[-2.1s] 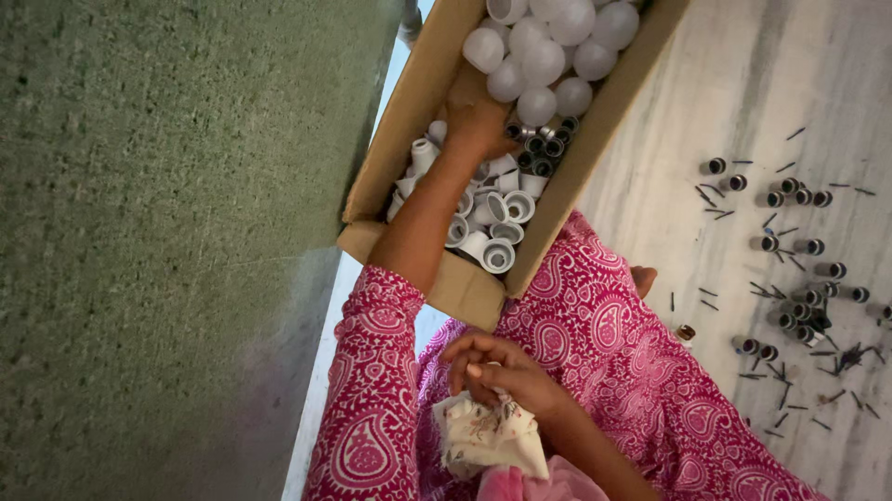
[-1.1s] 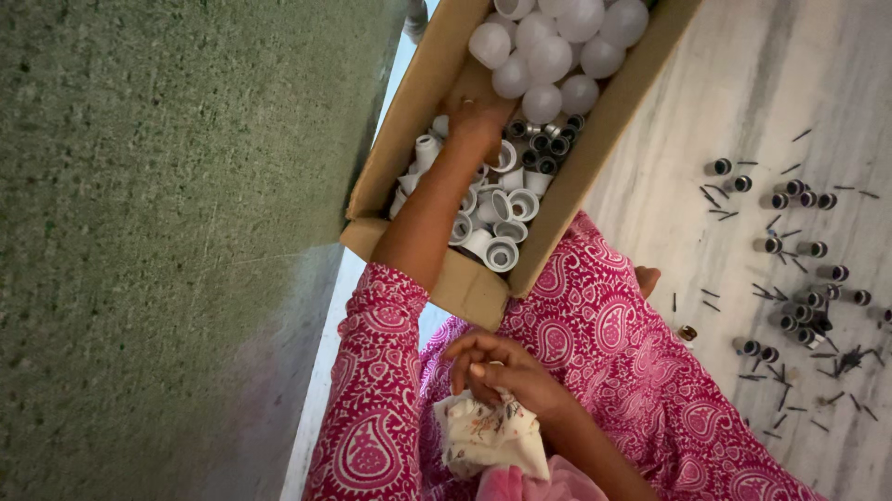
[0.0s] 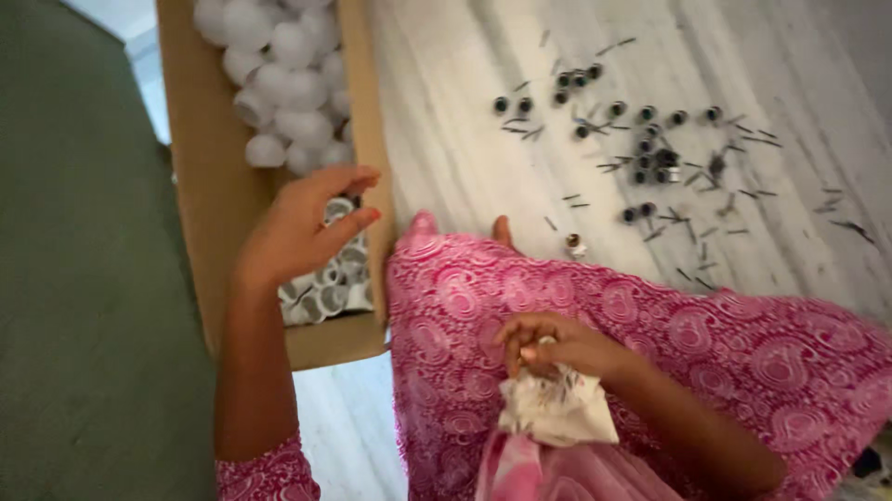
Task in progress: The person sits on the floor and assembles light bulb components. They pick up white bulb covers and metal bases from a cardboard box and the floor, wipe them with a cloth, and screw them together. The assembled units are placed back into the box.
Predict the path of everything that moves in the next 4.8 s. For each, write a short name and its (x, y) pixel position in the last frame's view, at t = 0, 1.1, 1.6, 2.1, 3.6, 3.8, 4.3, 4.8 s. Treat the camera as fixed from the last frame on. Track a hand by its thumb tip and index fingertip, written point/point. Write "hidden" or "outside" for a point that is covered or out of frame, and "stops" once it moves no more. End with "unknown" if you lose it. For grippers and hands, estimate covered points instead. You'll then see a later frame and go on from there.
cream floral cloth: (557, 409) (586, 342) (631, 335) (606, 370) (668, 228) (689, 251) (651, 237) (720, 221)
pair of metal bulb bases: (513, 106) (515, 108) (533, 92) (498, 106) hidden (657, 228) (632, 216) (612, 206)
left hand: (372, 213)/(368, 174) (509, 128)/(518, 115) (537, 104)/(539, 102) (495, 105)/(491, 106) (609, 225)/(623, 202) (669, 243)/(679, 222) (651, 226)/(666, 218) (617, 230)/(627, 205)
right hand: (517, 357)/(494, 349) (584, 348)/(575, 302) (644, 317)/(615, 299) (591, 356)/(570, 347) (689, 228)/(684, 195) (675, 247)/(689, 208) (676, 242)/(667, 222) (699, 229)/(718, 205)

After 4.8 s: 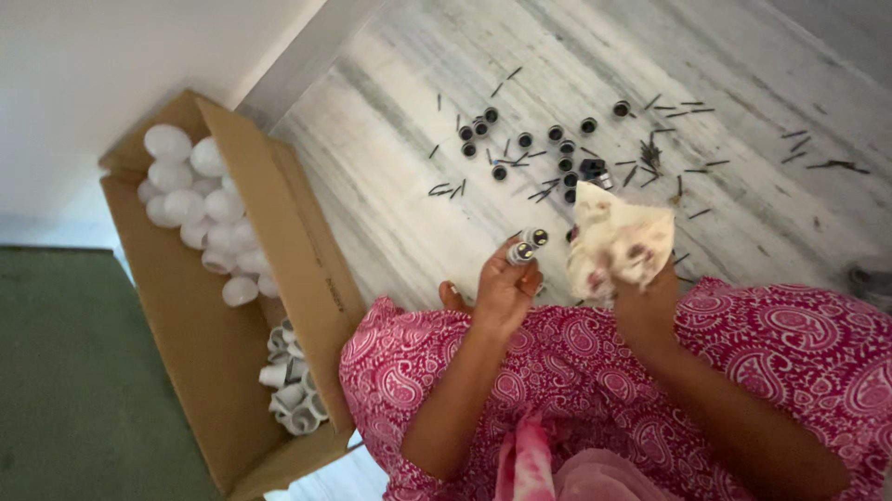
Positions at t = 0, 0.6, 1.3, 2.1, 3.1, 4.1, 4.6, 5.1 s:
cream floral cloth: (617, 244) (556, 250) (561, 262) (540, 271) (578, 232) (601, 245) (569, 270) (604, 228)
pair of metal bulb bases: (527, 246) (334, 229) hidden hidden hidden hidden hidden hidden
bunch of four metal bulb bases: (477, 131) (477, 131) (477, 131) (477, 131) (497, 191) (548, 260) (541, 276) (527, 244)
left hand: (541, 268)/(543, 240) (334, 249)/(326, 230) (238, 280)/(231, 281) (450, 144)/(452, 133) (493, 205)/(497, 186) (560, 278)/(565, 254) (553, 278)/(557, 250) (513, 264)/(508, 235)
right hand: (598, 259)/(612, 226) (561, 258)/(561, 240) (559, 268)/(563, 249) (543, 282)/(542, 258) (585, 244)/(584, 224) (608, 259)/(604, 238) (580, 291)/(570, 270) (621, 235)/(610, 222)

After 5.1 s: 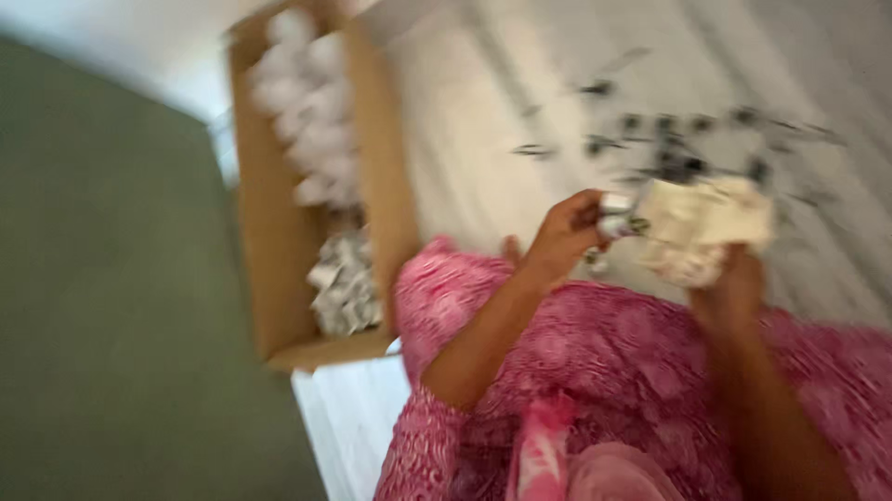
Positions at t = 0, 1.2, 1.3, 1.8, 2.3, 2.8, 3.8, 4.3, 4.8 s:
cream floral cloth: (701, 225) (668, 250) (673, 241) (649, 247) (637, 245) (637, 241) (641, 248) (639, 246) (664, 223)
bunch of three metal bulb bases: (608, 121) (608, 121) (608, 121) (608, 121) (619, 96) (639, 121) (588, 167) (595, 164) (625, 203)
left hand: (603, 229)/(607, 200) (350, 153)/(351, 152) (375, 127)/(376, 122) (614, 106)/(614, 107) (608, 114)/(616, 114) (642, 122)/(632, 125) (574, 166)/(592, 139) (585, 170)/(597, 165) (613, 216)/(625, 204)
right hand: (719, 236)/(709, 222) (680, 240)/(672, 230) (691, 242)/(678, 232) (682, 237)/(661, 230) (660, 233)/(638, 235) (658, 228)/(634, 234) (664, 232)/(645, 231) (661, 230)/(641, 230) (680, 229)/(668, 218)

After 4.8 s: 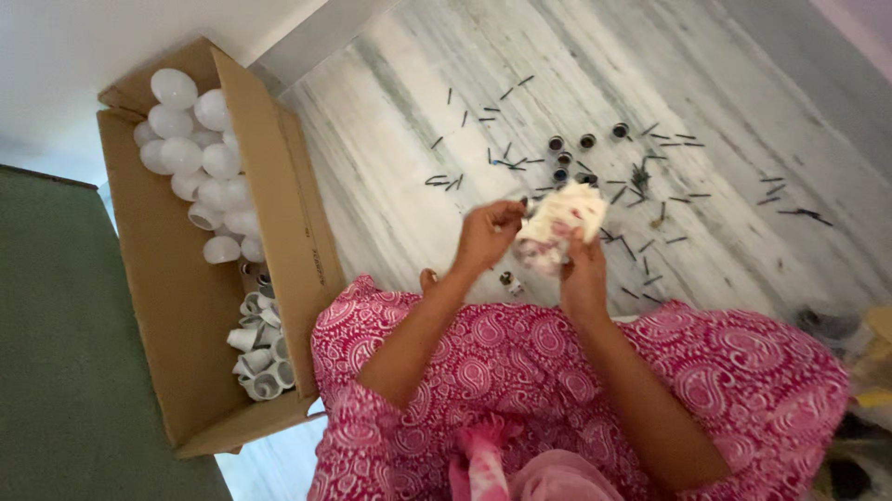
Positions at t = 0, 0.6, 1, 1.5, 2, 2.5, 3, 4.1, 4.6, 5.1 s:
cream floral cloth: (560, 225) (579, 255) (535, 271) (593, 249) (622, 263) (724, 276) (715, 272) (755, 264) (743, 265) (642, 257)
bunch of three metal bulb bases: (527, 210) (543, 263) (506, 255) (246, 248) hidden hidden hidden hidden hidden hidden
left hand: (518, 224)/(526, 211) (541, 275)/(545, 257) (503, 269)/(502, 241) (234, 257)/(231, 244) (193, 270)/(184, 268) (410, 202)/(405, 184) (589, 301)/(593, 299) (515, 226)/(520, 214) (573, 255)/(580, 251) (583, 254)/(588, 241)
right hand: (573, 230)/(563, 220) (608, 240)/(590, 231) (543, 278)/(544, 261) (594, 250)/(595, 234) (648, 242)/(633, 228) (806, 267)/(774, 234) (796, 260)/(765, 231) (832, 257)/(801, 227) (817, 258)/(786, 231) (670, 247)/(656, 235)

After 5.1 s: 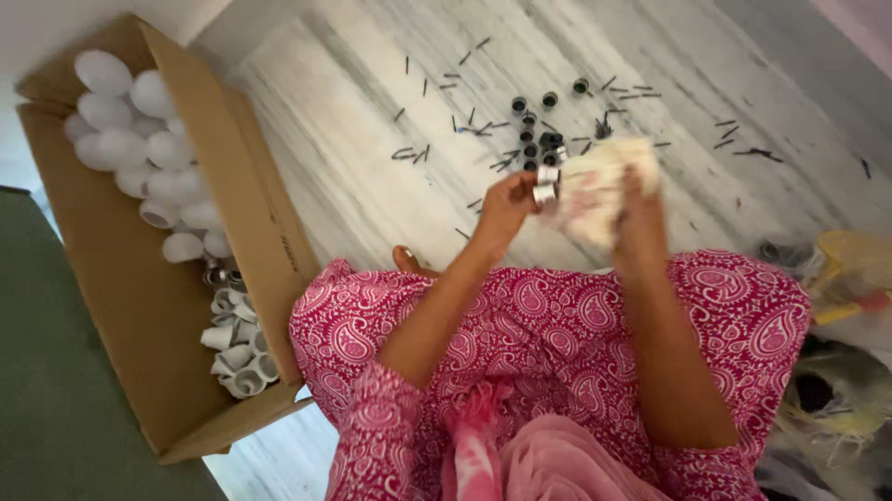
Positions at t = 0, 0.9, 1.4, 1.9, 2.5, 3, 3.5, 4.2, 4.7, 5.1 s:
cream floral cloth: (602, 189) (538, 207) (549, 195) (542, 209) (659, 185) (675, 176) (553, 203) (550, 220) (571, 207) (559, 228)
pair of metal bulb bases: (546, 185) (514, 232) (418, 221) (201, 257) hidden hidden hidden hidden hidden hidden
white and brass bulb holder: (480, 247) (480, 247) (480, 247) (480, 247) (480, 247) (483, 236) (522, 216) (526, 202) (274, 214) (158, 297)
left hand: (546, 197)/(550, 184) (529, 236)/(532, 219) (405, 230)/(403, 201) (180, 248)/(158, 246) (471, 226)/(475, 216) (482, 244)/(485, 232) (515, 231)/(512, 200) (513, 215)/(508, 201) (291, 229)/(272, 197) (168, 300)/(160, 290)
right hand: (627, 174)/(613, 166) (536, 212)/(540, 205) (559, 182)/(555, 172) (561, 197)/(555, 180) (705, 175)/(698, 150) (726, 169)/(709, 146) (557, 206)/(559, 192) (553, 216)/(559, 205) (594, 187)/(586, 175) (555, 206)/(554, 184)

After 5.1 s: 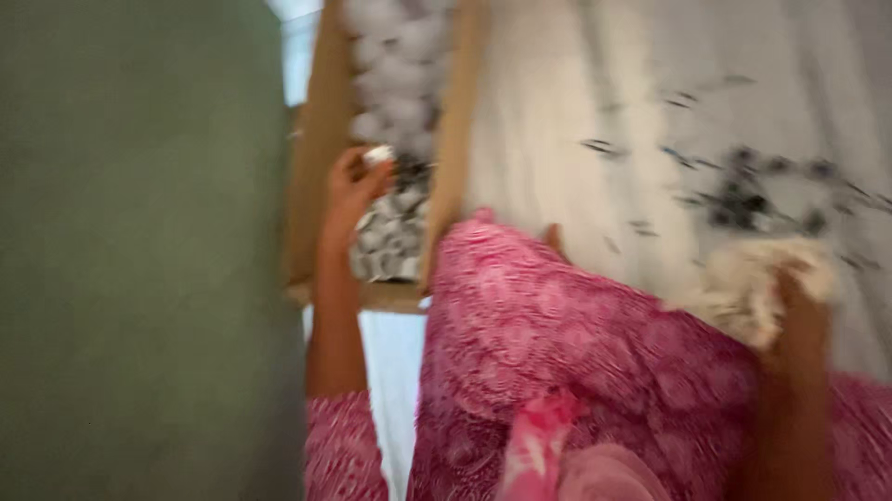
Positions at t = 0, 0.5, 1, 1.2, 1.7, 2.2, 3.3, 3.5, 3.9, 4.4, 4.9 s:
cream floral cloth: (753, 285) (640, 392) (640, 392) (640, 392) (640, 392) (627, 389) (624, 382) (625, 383) (679, 437) (655, 324) (744, 352)
white and brass bulb holder: (378, 156) (771, 358) outside outside hidden hidden hidden hidden hidden hidden hidden
bunch of three metal bulb bases: (735, 194) (735, 194) (735, 194) (735, 194) (735, 194) (735, 194) (737, 218) (740, 218) (662, 247) (663, 276) (665, 307)
left hand: (381, 163)/(377, 152) (720, 355)/(742, 312) (681, 320)/(691, 299) (663, 309)/(674, 289) (700, 297)/(709, 273) (744, 229)/(764, 212) (756, 220)/(762, 222) (760, 217)/(763, 221) (677, 264)/(687, 247) (684, 343)/(697, 328) (674, 318)/(683, 300)
right hand: (768, 262)/(771, 243) (746, 357)/(758, 307) outside outside outside (607, 377)/(619, 352) (610, 372)/(621, 349) (615, 368)/(619, 350) (706, 434)/(702, 424) (676, 336)/(685, 313) (737, 343)/(739, 314)

